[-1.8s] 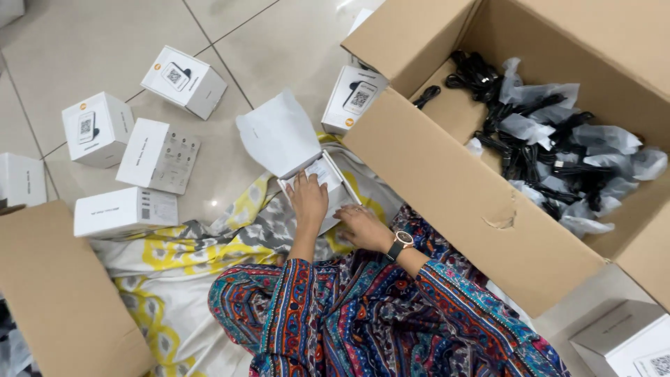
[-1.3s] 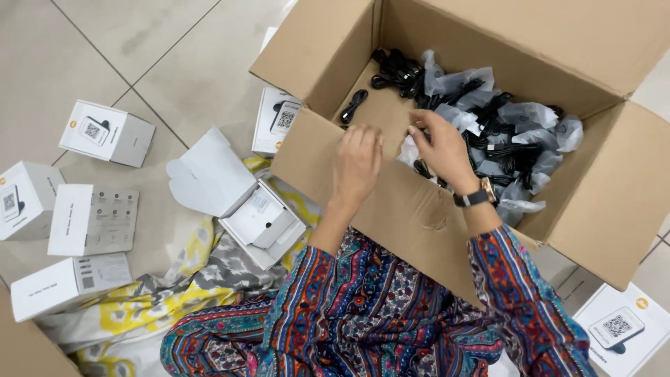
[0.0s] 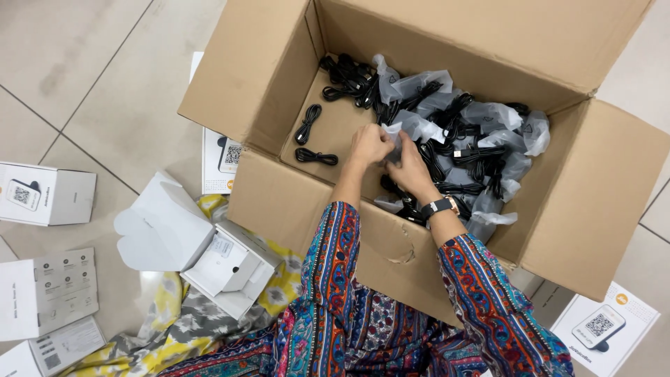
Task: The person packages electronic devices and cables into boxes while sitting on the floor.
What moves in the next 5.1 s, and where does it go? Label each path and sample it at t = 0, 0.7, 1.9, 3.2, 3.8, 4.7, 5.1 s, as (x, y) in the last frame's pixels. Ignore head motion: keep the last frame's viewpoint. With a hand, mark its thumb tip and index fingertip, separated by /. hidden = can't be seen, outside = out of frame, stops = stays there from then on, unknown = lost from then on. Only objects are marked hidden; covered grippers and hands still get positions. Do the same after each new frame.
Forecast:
white product box with QR code picture: (228, 270) (228, 270) (228, 270) (229, 295) (218, 309) (212, 330) (212, 330)
adapter in translucent plastic sleeve: (393, 141) (406, 153) (260, 278) hidden (304, 291) (261, 309) (275, 285)
left hand: (388, 143)/(385, 142) (382, 185)/(388, 173) (236, 301)/(233, 290) (252, 292)/(211, 266) (242, 304)/(236, 295) (232, 306)/(236, 291) (239, 306)/(226, 297)
right hand: (392, 161)/(400, 134) (401, 151)/(407, 147) (253, 280)/(251, 255) (274, 277)/(286, 264) (272, 286)/(291, 272) (229, 287)/(241, 286) (251, 263)/(258, 260)

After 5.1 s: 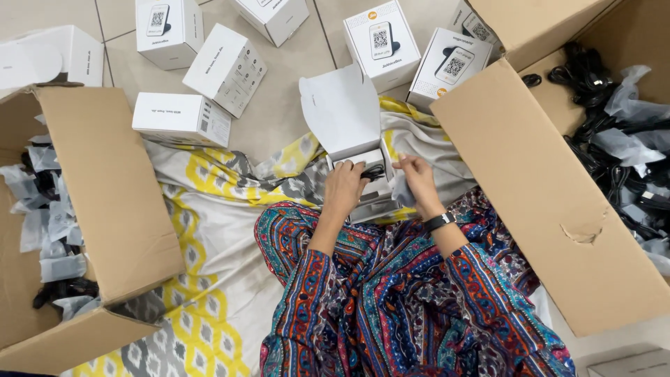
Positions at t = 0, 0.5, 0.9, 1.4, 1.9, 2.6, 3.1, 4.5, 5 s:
white product box with QR code picture: (361, 180) (364, 164) (348, 157) (368, 167) (369, 159) stops
adapter in translucent plastic sleeve: (401, 188) (395, 184) (393, 184) (400, 187) (393, 176) (379, 167) (371, 161) (373, 155) hidden
left hand: (366, 182)/(362, 167) (344, 167)/(337, 169) (325, 162)/(312, 156) (349, 170)/(333, 161) (389, 187)/(371, 155) (373, 182)/(377, 152) (366, 172)/(363, 144) (369, 189)/(369, 178) (371, 140)/(363, 138)
right hand: (401, 157)/(398, 161) (403, 154)/(396, 160) (398, 160)/(393, 154) (402, 165)/(401, 163) (403, 152)/(397, 157) (378, 172)/(381, 155) (390, 176)/(385, 158) (386, 179)/(408, 148) (380, 185)/(396, 145)

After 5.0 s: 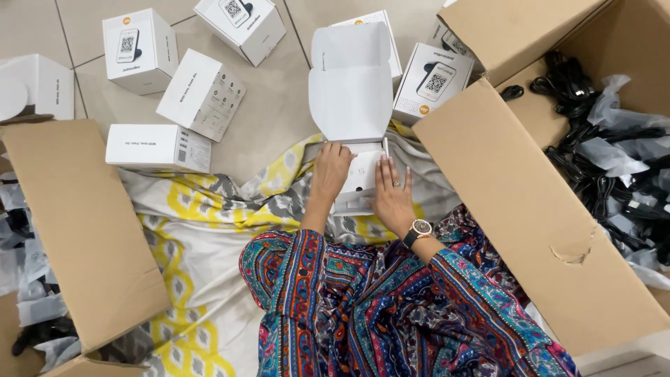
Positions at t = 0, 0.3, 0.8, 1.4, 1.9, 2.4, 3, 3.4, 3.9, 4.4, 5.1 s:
left hand: (355, 156)/(348, 154) (362, 156)/(347, 143) (352, 172)/(340, 140) (348, 185)/(339, 144) (338, 170)/(332, 151) (344, 169)/(334, 151) (346, 179)/(334, 148) (350, 159)/(327, 144) (325, 150)/(322, 154) (339, 175)/(332, 165) (310, 206)/(310, 196)
right hand: (367, 201)/(381, 161) (377, 186)/(375, 156) (379, 180)/(376, 151) (380, 180)/(380, 149) (371, 188)/(383, 153) (367, 190)/(382, 152) (373, 175)/(373, 144) (364, 177)/(374, 141) (384, 141)/(394, 127) (383, 177)/(379, 170) (416, 211)/(413, 189)

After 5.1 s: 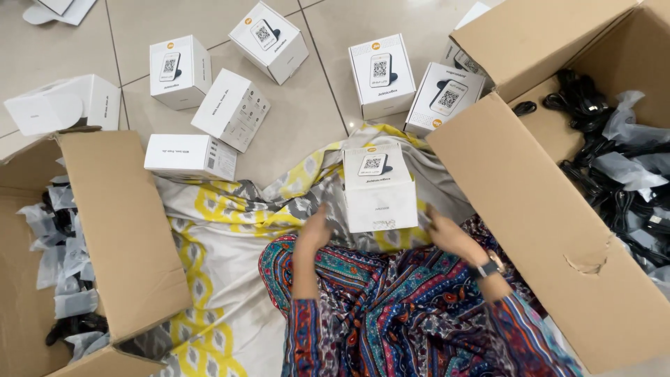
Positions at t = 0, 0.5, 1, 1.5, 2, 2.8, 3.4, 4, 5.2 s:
white product box with QR code picture: (379, 186) (379, 198) (383, 198) (387, 192) (382, 194) (386, 196) (390, 193) (392, 194) (372, 192)
left hand: (327, 221)/(327, 212) (374, 204)/(343, 194) (374, 218)/(353, 215) (355, 198)/(357, 200) (354, 200)/(355, 213) (364, 205)/(354, 208) (383, 221)/(374, 221) (386, 223)/(365, 228) (356, 177)/(334, 178)
right hand: (430, 225)/(427, 203) (391, 205)/(403, 195) (403, 195)/(399, 205) (410, 193)/(395, 198) (403, 195)/(392, 199) (405, 206)/(400, 208) (407, 209)/(404, 215) (410, 211)/(405, 214) (386, 182)/(400, 169)

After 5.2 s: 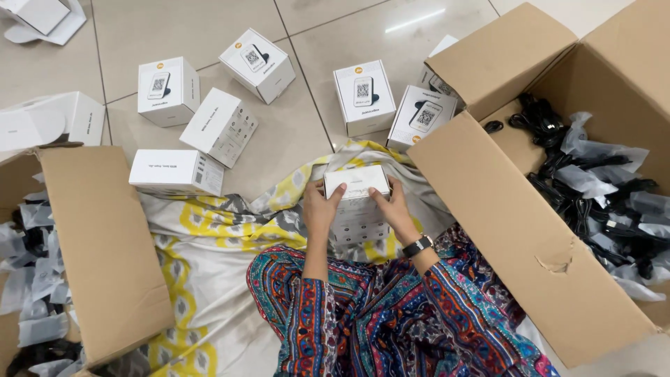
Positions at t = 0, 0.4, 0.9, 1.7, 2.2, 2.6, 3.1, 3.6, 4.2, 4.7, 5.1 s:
white product box with QR code picture: (357, 201) (359, 210) (479, 189) outside outside outside hidden hidden hidden hidden hidden
white product box with QR code picture: (421, 118) (421, 118) (421, 118) (421, 118) (421, 118) (421, 118) (421, 118) (396, 121) (350, 174) (354, 172) (356, 187)
left hand: (342, 184)/(321, 185) (354, 211)/(331, 201) (552, 278)/(512, 200) outside outside (437, 223)/(431, 218) (378, 145)/(365, 139) (384, 138)/(362, 122) (352, 203)/(317, 178) (354, 192)/(365, 167) (357, 181)/(334, 150)
right hand: (371, 189)/(384, 177) (379, 206)/(391, 189) (611, 277)/(632, 237) outside outside (543, 267)/(556, 256) (400, 162)/(407, 163) (404, 159)/(407, 156) (378, 177)/(372, 182) (378, 167)/(367, 175) (370, 195)/(381, 166)

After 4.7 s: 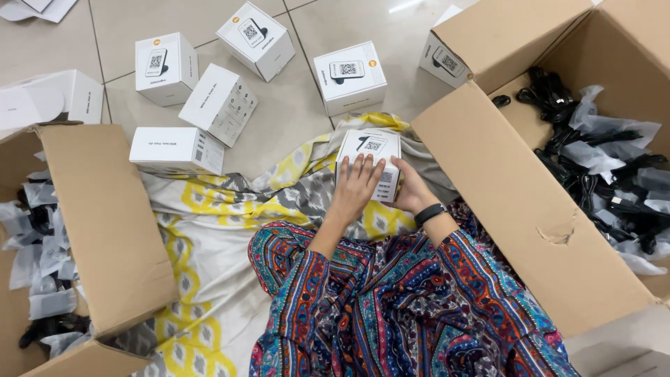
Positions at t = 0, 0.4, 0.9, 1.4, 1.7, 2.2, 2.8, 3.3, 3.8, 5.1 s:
white product box with QR code picture: (368, 164) (372, 180) (372, 180) (379, 193) (376, 196) (388, 174) (391, 165) (387, 162) (390, 164) (373, 166)
white product box with QR code picture: (350, 78) (350, 78) (350, 78) (350, 78) (350, 78) (350, 78) (350, 78) (350, 78) (350, 78) (270, 71)
white product box with printed icons: hidden hidden (424, 137) (424, 137) (424, 137) (424, 137) (424, 137) (424, 137) (424, 137) (325, 59)
left hand: (369, 185)/(381, 158) (373, 174)/(349, 141) (338, 183)/(348, 179) (339, 187)/(342, 194) (334, 205)/(337, 203) (346, 205)/(346, 207) (394, 197)/(405, 198) (384, 183)/(396, 187) (399, 159)/(399, 152) (311, 121)/(287, 80)
right hand: (394, 159)/(381, 167) (386, 188)/(397, 158) (408, 151)/(409, 150) (489, 163)/(444, 181) (388, 216)/(384, 231) (407, 175)/(397, 182) (431, 166)/(418, 163) (385, 204)/(386, 199) (374, 238)/(380, 186) (388, 174)/(371, 151)

